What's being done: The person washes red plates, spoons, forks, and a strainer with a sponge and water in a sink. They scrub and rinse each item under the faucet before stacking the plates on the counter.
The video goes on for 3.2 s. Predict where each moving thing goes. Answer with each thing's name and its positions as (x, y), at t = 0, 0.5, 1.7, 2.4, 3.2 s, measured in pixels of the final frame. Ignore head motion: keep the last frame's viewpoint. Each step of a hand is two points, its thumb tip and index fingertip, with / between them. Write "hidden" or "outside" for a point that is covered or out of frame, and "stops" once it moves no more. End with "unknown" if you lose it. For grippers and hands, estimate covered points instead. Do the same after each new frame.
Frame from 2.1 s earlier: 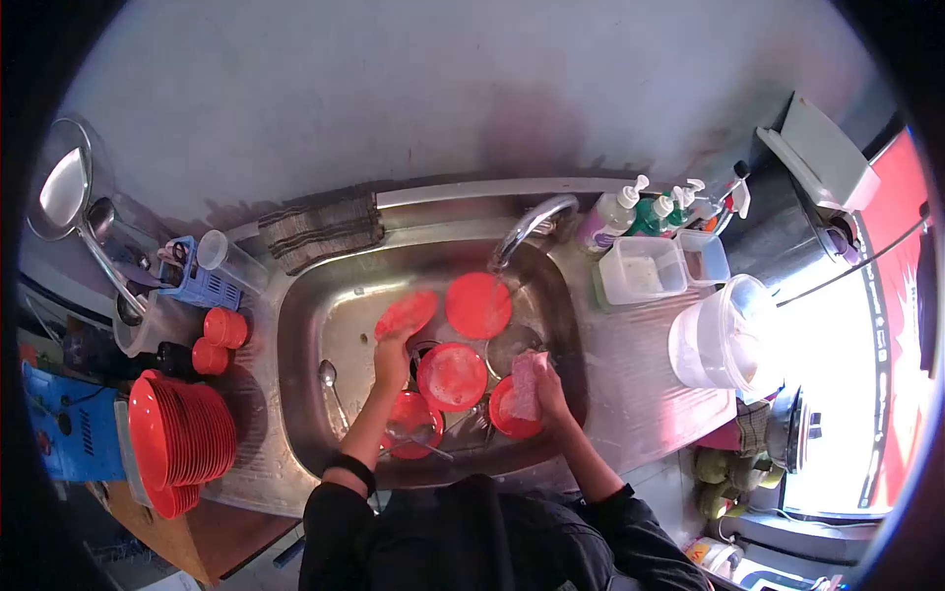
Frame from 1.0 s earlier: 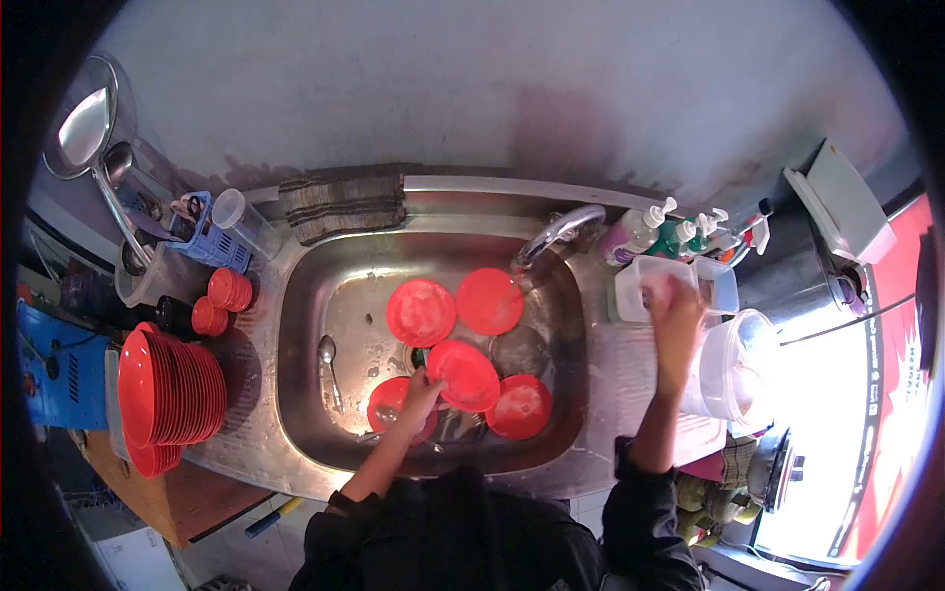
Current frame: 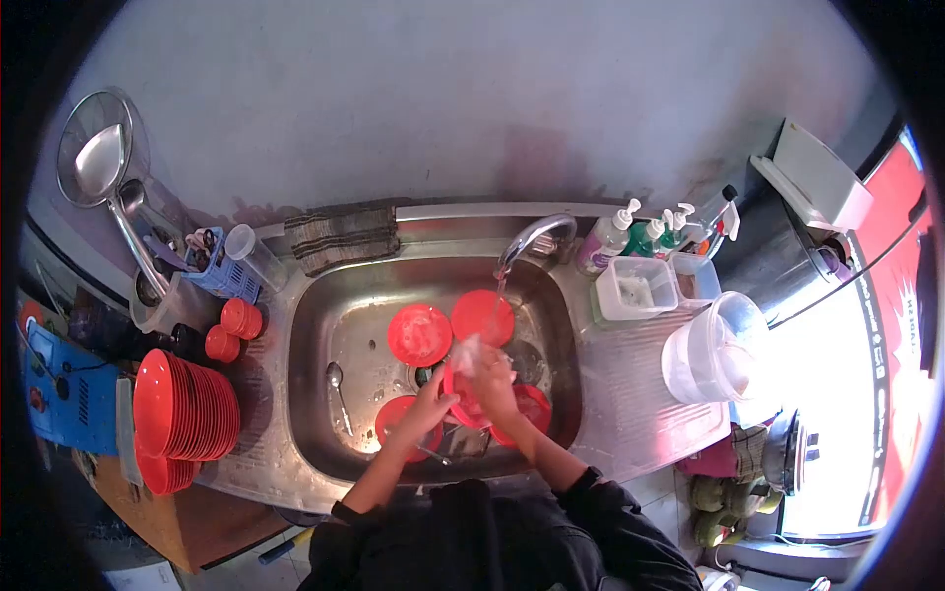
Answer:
pink sponge: (470, 359) (454, 384) (641, 325) (636, 281) (467, 378)
red plate: (471, 392) (451, 356) (418, 330) stops
red plate: (408, 427) (408, 427) (408, 427) (430, 423) (468, 391)
left hand: (456, 398)/(450, 362) (428, 380)/(422, 341) (402, 372)/(398, 368) (423, 418)/(419, 407) (444, 402)/(439, 378)
right hand: (479, 376)/(477, 353) (471, 403)/(463, 392) (657, 328)/(648, 313) (640, 279)/(640, 268) (464, 394)/(451, 380)

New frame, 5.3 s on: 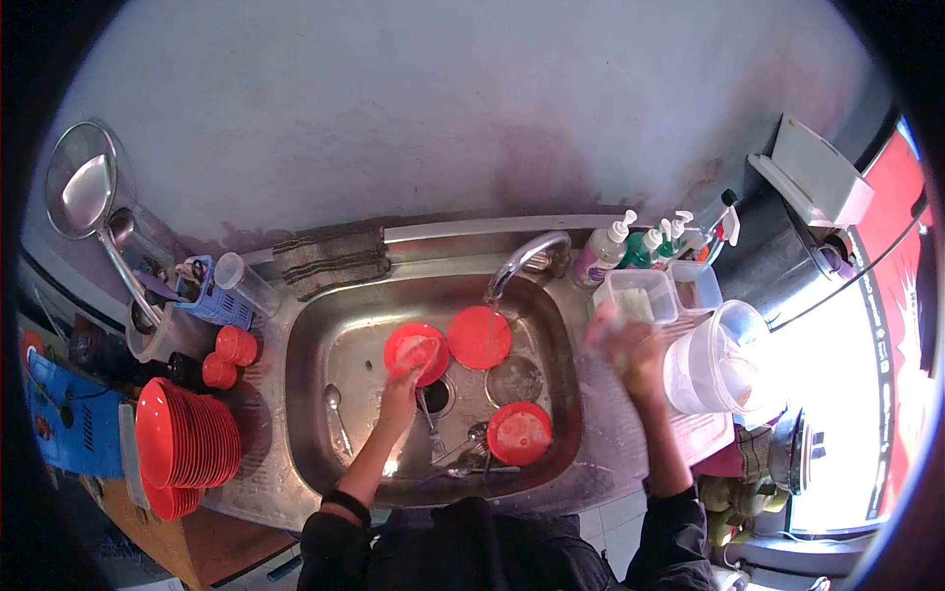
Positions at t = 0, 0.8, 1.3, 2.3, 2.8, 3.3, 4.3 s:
pink sponge: (611, 331) (634, 303) (518, 353) (490, 388) (505, 382) (495, 401) (633, 308)
red plate: (478, 337) (480, 332) (491, 378) (481, 418) (467, 411) (472, 408) (416, 354)
left hand: (419, 386)/(420, 365) (472, 358)/(473, 359) (476, 393)/(466, 370) (480, 459)/(471, 410) (434, 417)/(443, 395) (444, 423)/(449, 400) (472, 424)/(477, 406)
right hand: (612, 353)/(606, 332) (623, 307)/(627, 297) (518, 367)/(514, 350) (476, 411)/(496, 370) (497, 403)/(504, 369) (492, 420)/(486, 406) (628, 308)/(636, 299)

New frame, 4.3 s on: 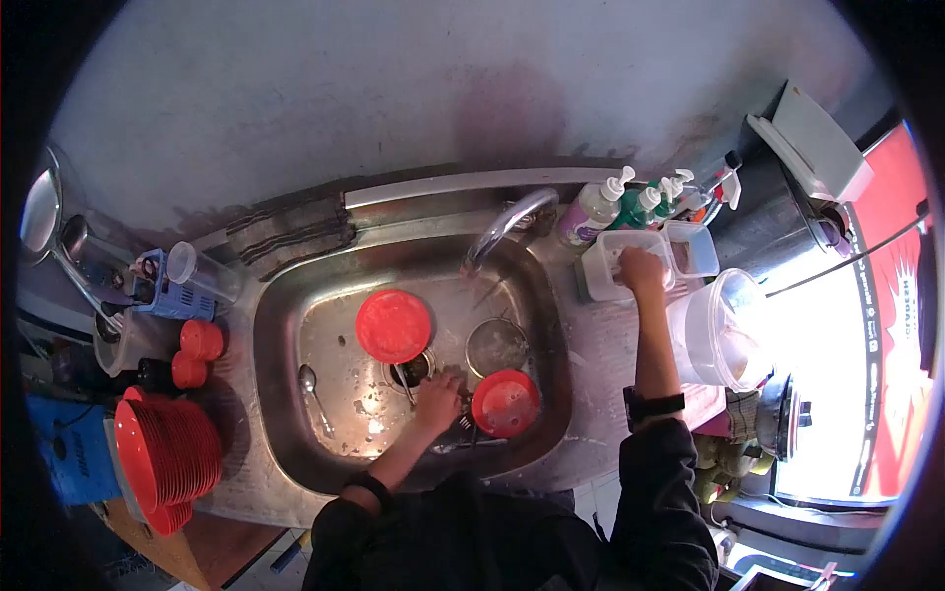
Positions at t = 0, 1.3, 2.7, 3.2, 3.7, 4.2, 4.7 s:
pink sponge: (626, 270) (449, 401) (477, 428) (631, 257) (630, 265) stops
red plate: (505, 403) (457, 384) (453, 385) (452, 351) (465, 295) (470, 296) (449, 298)
left hand: (455, 399)/(460, 379) (438, 421)/(418, 377) (415, 410)/(422, 387) (420, 367)/(423, 344) (446, 319)/(455, 306) (477, 308)/(475, 271) (435, 316)/(423, 291)
right hand: (620, 270)/(629, 261) (453, 424)/(456, 396) (489, 444)/(471, 433) (637, 280)/(631, 263) (463, 291)/(464, 265) (511, 261)/(472, 258) (479, 280)/(466, 272)

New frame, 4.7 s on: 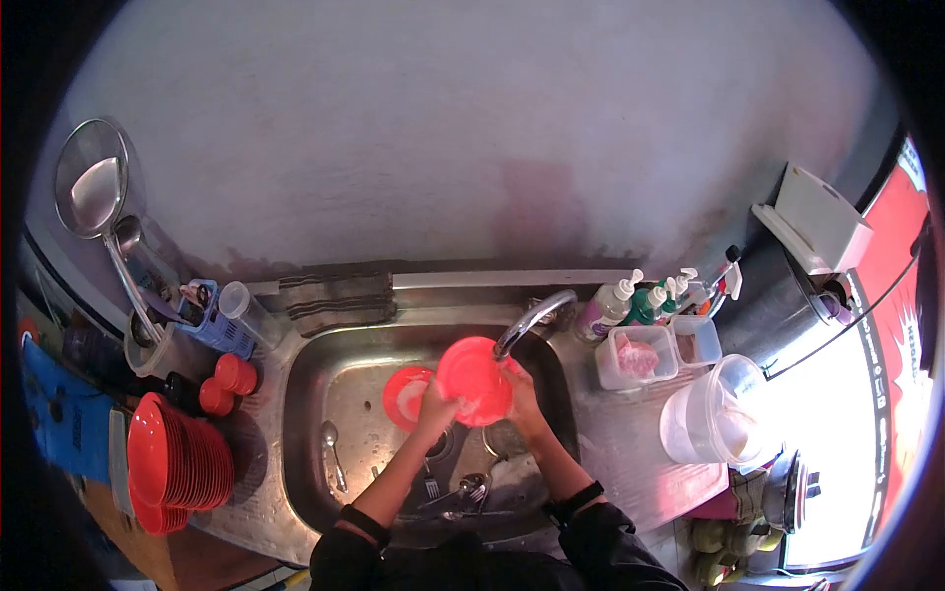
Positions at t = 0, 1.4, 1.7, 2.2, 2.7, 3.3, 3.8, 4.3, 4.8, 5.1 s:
red plate: (475, 380) (493, 380) (493, 371) (503, 371) (484, 367) (483, 364) (488, 379) (637, 478) stops
left hand: (462, 393)/(454, 371) (499, 400)/(492, 362) (511, 397)/(522, 367) (465, 352)/(474, 349) (506, 401)/(502, 367) (413, 382)/(392, 380) (401, 415)/(381, 410) (405, 416)/(399, 427) (406, 415)/(394, 420) (401, 413)/(389, 419)
right hand: (504, 366)/(493, 358) (517, 361)/(488, 353) (531, 370)/(507, 357) (542, 359)/(526, 352) (522, 352)/(494, 348) (503, 379)/(502, 360) (522, 393)/(510, 371) (664, 474)/(669, 470) (622, 464)/(633, 450) (530, 449)/(530, 433)

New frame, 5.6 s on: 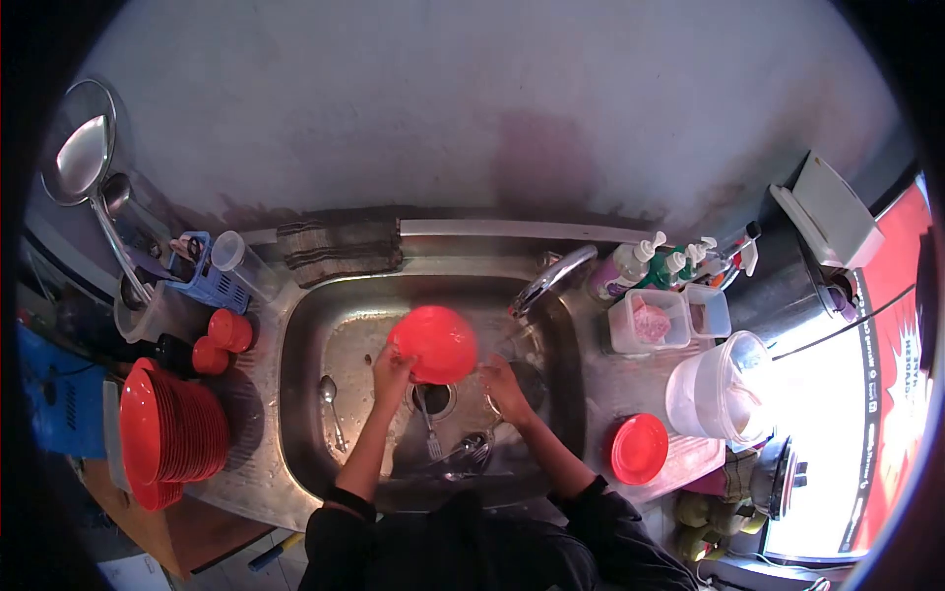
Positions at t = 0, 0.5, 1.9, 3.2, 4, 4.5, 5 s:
red plate: (433, 344) (498, 330) (518, 313) (526, 328) (646, 448) (649, 459) (654, 457)
left hand: (415, 351)/(407, 351) (455, 359)/(461, 356) (485, 321)/(477, 295) (407, 359)/(389, 346) (396, 359)/(388, 367) (387, 356)/(375, 354) (396, 361)/(376, 357)
right hand: (482, 366)/(485, 352) (525, 341)/(528, 318) (553, 329)/(540, 313) (562, 358)/(558, 329) (661, 466)/(682, 448) (660, 471)/(683, 451) (665, 450)/(686, 434)

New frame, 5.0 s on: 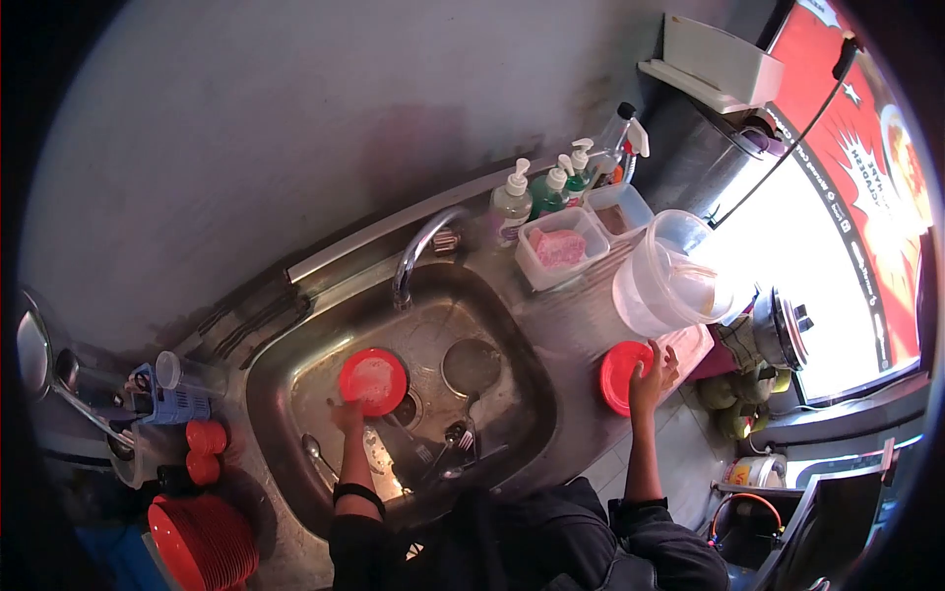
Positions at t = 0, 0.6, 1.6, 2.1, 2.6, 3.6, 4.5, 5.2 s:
red plate: hidden hidden (359, 388) (359, 388) (359, 388) (359, 388) (365, 400) (350, 413)
red plate: (372, 381) (372, 377) (422, 336) (413, 336) (413, 348) (392, 328) (576, 348) (632, 381)
left hand: (357, 397)/(338, 402) (355, 387)/(345, 397) (396, 361)/(395, 361) (391, 367)/(380, 354) (422, 392)/(423, 370) (357, 405)/(353, 411) (355, 400)/(335, 405) (336, 411)/(317, 415)
right hand: (640, 366)/(653, 342) (598, 355)/(596, 333) (454, 340)/(455, 319) (453, 331)/(447, 324) (435, 334)/(419, 326) (428, 359)/(409, 351) (590, 378)/(585, 368) (610, 413)/(617, 399)

